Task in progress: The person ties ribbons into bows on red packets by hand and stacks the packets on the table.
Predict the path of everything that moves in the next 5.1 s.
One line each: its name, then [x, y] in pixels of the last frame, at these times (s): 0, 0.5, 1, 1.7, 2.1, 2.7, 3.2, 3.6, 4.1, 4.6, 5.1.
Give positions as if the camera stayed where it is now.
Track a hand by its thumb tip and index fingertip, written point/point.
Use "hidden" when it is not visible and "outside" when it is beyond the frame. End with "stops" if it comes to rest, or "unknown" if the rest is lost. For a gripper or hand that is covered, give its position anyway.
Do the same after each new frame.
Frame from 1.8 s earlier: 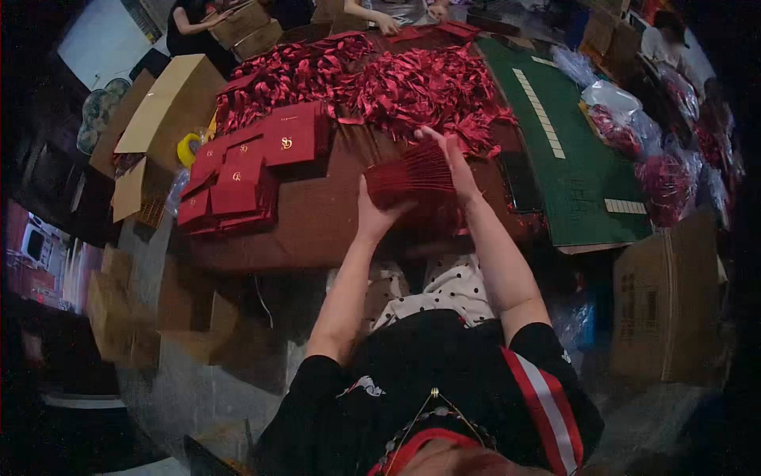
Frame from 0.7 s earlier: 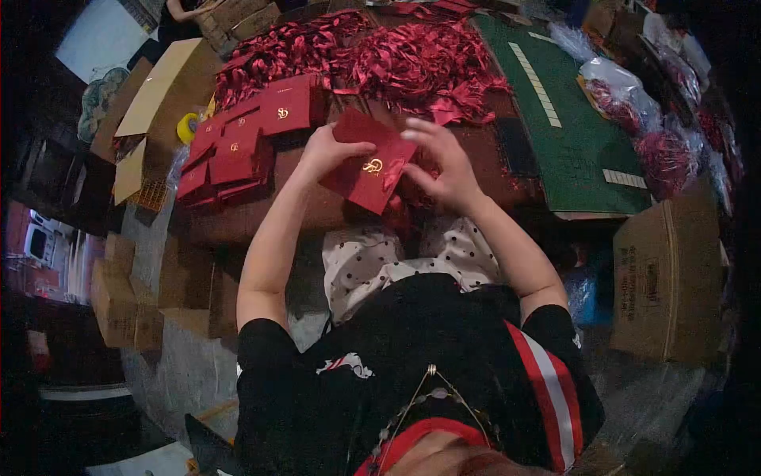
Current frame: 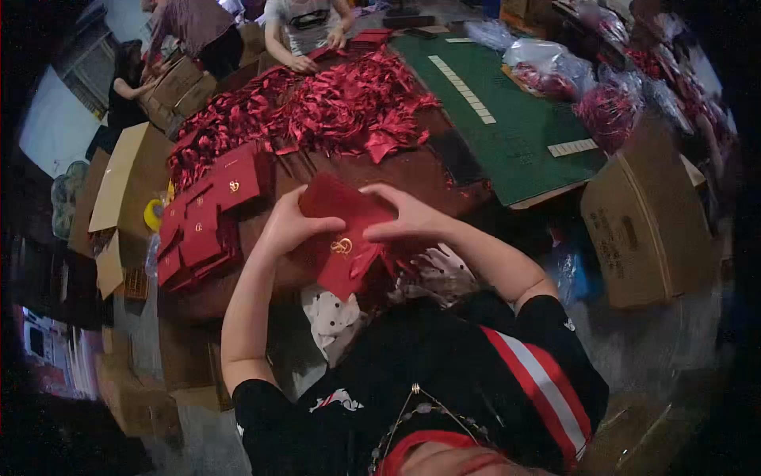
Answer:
bundle of red packets with ribbons: [345, 234] [383, 231] [507, 91] [472, 88] stops
red satin ribbon: hidden hidden hidden hidden hidden hidden hidden hidden hidden [385, 179] [402, 191]
left hand: [340, 224]/[329, 194] [383, 214]/[377, 192] [350, 201]/[347, 182] [347, 218]/[342, 201] [353, 221]/[345, 205] [354, 219]/[349, 205] [354, 219]/[350, 207] [350, 219]/[347, 207] [352, 219]/[350, 207] [351, 221]/[349, 209] [279, 192]/[264, 185]
right hand: [366, 237]/[357, 194] [408, 233]/[406, 210] [539, 95]/[529, 94] [485, 84]/[483, 89] [488, 78]/[489, 84] [496, 61]/[505, 67] [432, 102]/[432, 99] [367, 170]/[361, 163] [384, 163]/[382, 159] [394, 212]/[389, 205] [397, 165]/[404, 163]

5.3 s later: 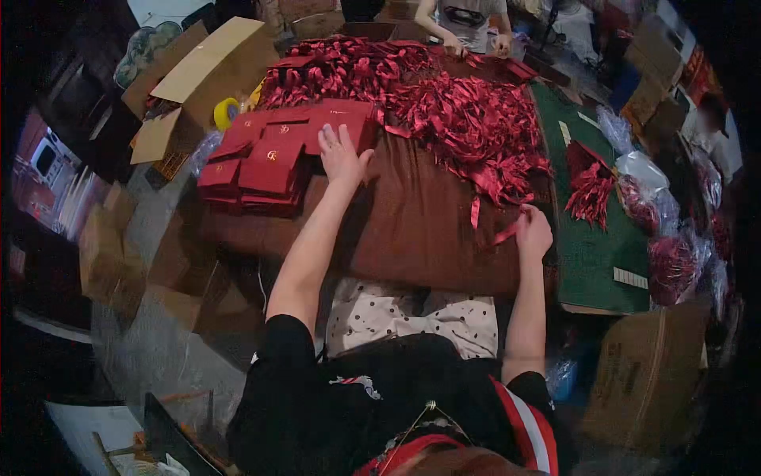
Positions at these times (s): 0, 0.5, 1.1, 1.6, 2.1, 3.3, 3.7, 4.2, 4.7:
stack of red packets with gold logos: [340, 126] [341, 128] [346, 129] [378, 176] [387, 172] [389, 164] stops
red packet with gold logo: hidden hidden hidden hidden [389, 168] [430, 227] [440, 241] stops
red satin ribbon: [474, 212] [474, 212] [484, 242] [470, 245] [465, 250] [471, 248] [483, 234] [480, 241] [479, 240]
left hand: [368, 149]/[341, 125] [368, 153]/[348, 115] [365, 137]/[358, 121] [373, 212]/[386, 190] [404, 196]/[400, 166] [396, 218]/[395, 211] [431, 244]/[412, 217] [420, 243]/[413, 221] [419, 244]/[415, 220]
right hand: [524, 213]/[525, 208] [508, 216]/[508, 211] [491, 226]/[491, 223] [479, 223]/[474, 218] [473, 222]/[471, 219] [496, 227]/[498, 224] [443, 231]/[447, 228] [432, 228]/[437, 225] [428, 230]/[434, 226]

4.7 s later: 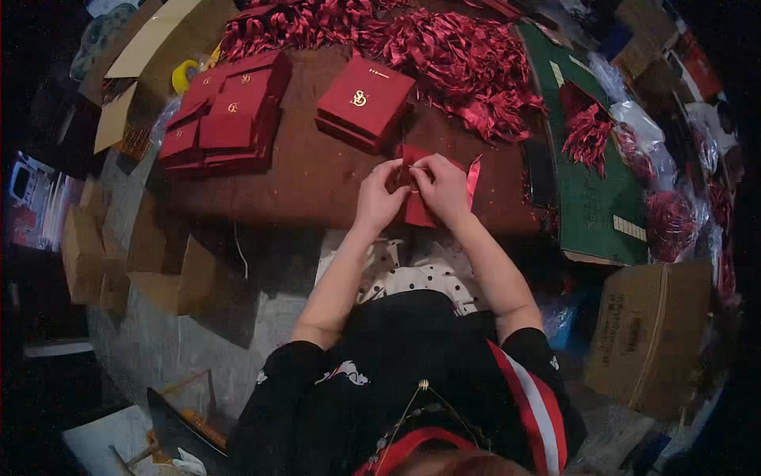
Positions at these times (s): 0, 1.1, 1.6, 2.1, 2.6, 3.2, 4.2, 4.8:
red satin ribbon: [473, 180] [481, 180] [480, 180] [366, 166] [376, 156] [406, 168] [381, 160] [384, 161]
left hand: [406, 186]/[399, 160] [403, 176]/[405, 165] [388, 179]/[387, 176] [320, 169]/[312, 152] [407, 205]/[388, 176] [397, 205]/[378, 184] [391, 205]/[380, 189] [391, 208]/[382, 185]
right hand: [414, 170]/[421, 166] [419, 176]/[423, 173] [410, 200]/[419, 172] [410, 187]/[423, 163] [483, 209]/[466, 200] [414, 196]/[417, 187] [398, 198]/[397, 190] [400, 196]/[395, 190]

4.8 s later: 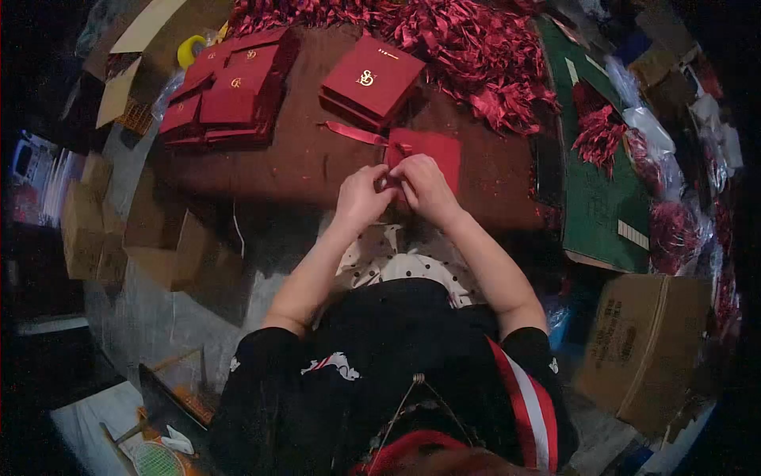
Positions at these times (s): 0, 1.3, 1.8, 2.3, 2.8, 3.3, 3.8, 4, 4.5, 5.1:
red packet with gold logo: [423, 164] [431, 165] [437, 167] [435, 167] [433, 167] [425, 190] [437, 180] [445, 176] [430, 174] [424, 174]
red satin ribbon: [388, 143] [400, 158] [390, 149] [389, 149] [389, 149] [368, 153] [363, 172] [361, 178] [357, 193] [371, 155]
red satin ribbon: hidden hidden hidden hidden hidden [493, 106] [500, 131] [504, 149] [490, 165] [489, 166]
left hand: [392, 191]/[384, 168] [340, 189]/[353, 154] [416, 210]/[425, 179] [416, 209]/[425, 180] [414, 207]/[422, 180] [389, 200]/[399, 187] [438, 148]/[444, 139] [437, 165]/[424, 134] [418, 175]/[401, 151] [416, 182]/[401, 144]
right hand: [403, 180]/[397, 174] [454, 166]/[467, 146] [600, 349]/[582, 318] [592, 339]/[572, 314] [641, 352]/[622, 342] [510, 133]/[499, 119] [600, 118]/[605, 106] [533, 139]/[531, 125] [425, 160]/[428, 155] [424, 153]/[427, 150]

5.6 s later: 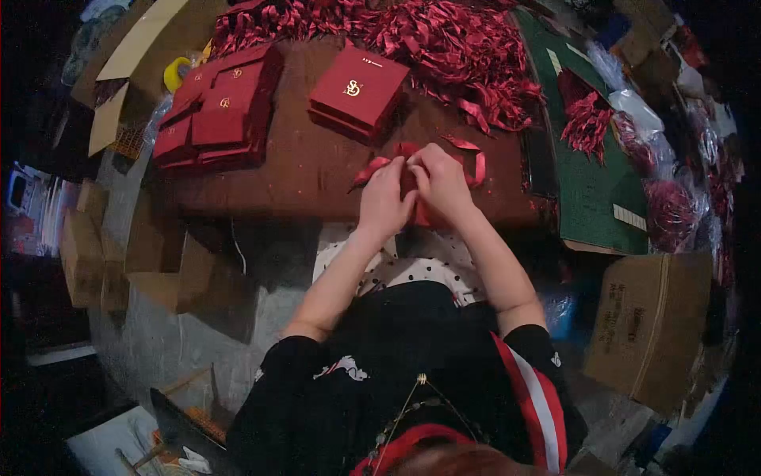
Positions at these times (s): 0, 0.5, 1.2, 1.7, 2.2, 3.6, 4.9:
red packet with gold logo: [426, 186] [427, 190] [416, 194] [424, 182] [425, 182] [435, 167] [437, 167]
red satin ribbon: [367, 173] hidden hidden [373, 199] [381, 147] hidden [380, 145]
red satin ribbon: [479, 164] [479, 165] [476, 165] [380, 158] [399, 158] [390, 146] [385, 157]
left hand: [412, 193]/[398, 157] [393, 187]/[397, 161] [383, 165]/[393, 154] [337, 164]/[329, 140] [408, 201]/[386, 178] [406, 192]/[393, 167] [393, 188]/[396, 177]
right hand: [414, 167]/[416, 161] [410, 168]/[422, 152] [407, 176]/[418, 160] [420, 187]/[429, 179] [411, 120]/[419, 115] [418, 184]/[417, 177] [416, 188]/[424, 168]

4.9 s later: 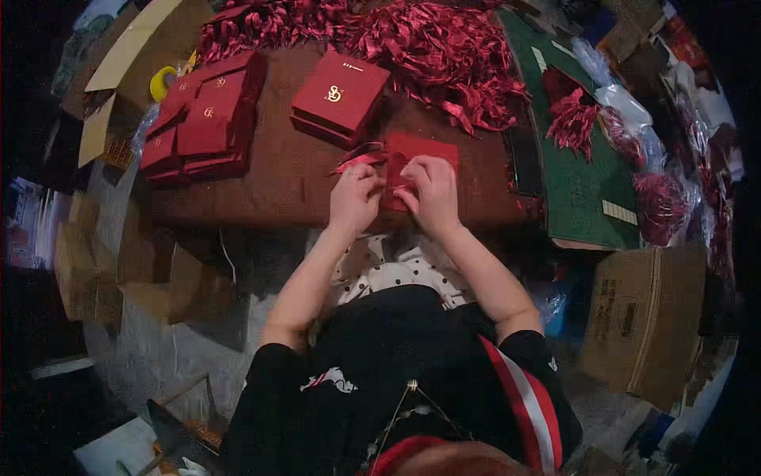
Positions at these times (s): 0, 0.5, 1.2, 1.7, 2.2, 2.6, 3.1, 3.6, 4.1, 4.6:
red packet with gold logo: [420, 170] [412, 172] [580, 187] stops
red packet with gold logo: [340, 90] [340, 90] [340, 90] [342, 89] [374, 139] [375, 177] [393, 181] [394, 181] [400, 182] [404, 183]
red satin ribbon: [363, 150] [358, 150] [552, 156] stops
red satin ribbon: [369, 162] [365, 184] [545, 170] [553, 177] stops
red satin ribbon: hidden hidden hidden [464, 119] [443, 134] [441, 133] [421, 143] [425, 135] [429, 134] [432, 132]
left hand: [376, 193]/[379, 181] [305, 188]/[304, 181] [311, 188]/[305, 171] [364, 130]/[348, 99] [350, 180]/[366, 160] [360, 189]/[341, 163] [376, 190]/[356, 162] [371, 187]/[356, 161] [376, 191]/[366, 155] [383, 193]/[374, 155]
right hand: [399, 192]/[406, 172] [412, 199]/[426, 172] [595, 227]/[589, 205] [488, 145]/[473, 139] [466, 169]/[446, 159] [461, 161]/[442, 153] [408, 198]/[396, 187] [379, 169]/[380, 160] [382, 168]/[383, 162] [389, 167]/[390, 161]

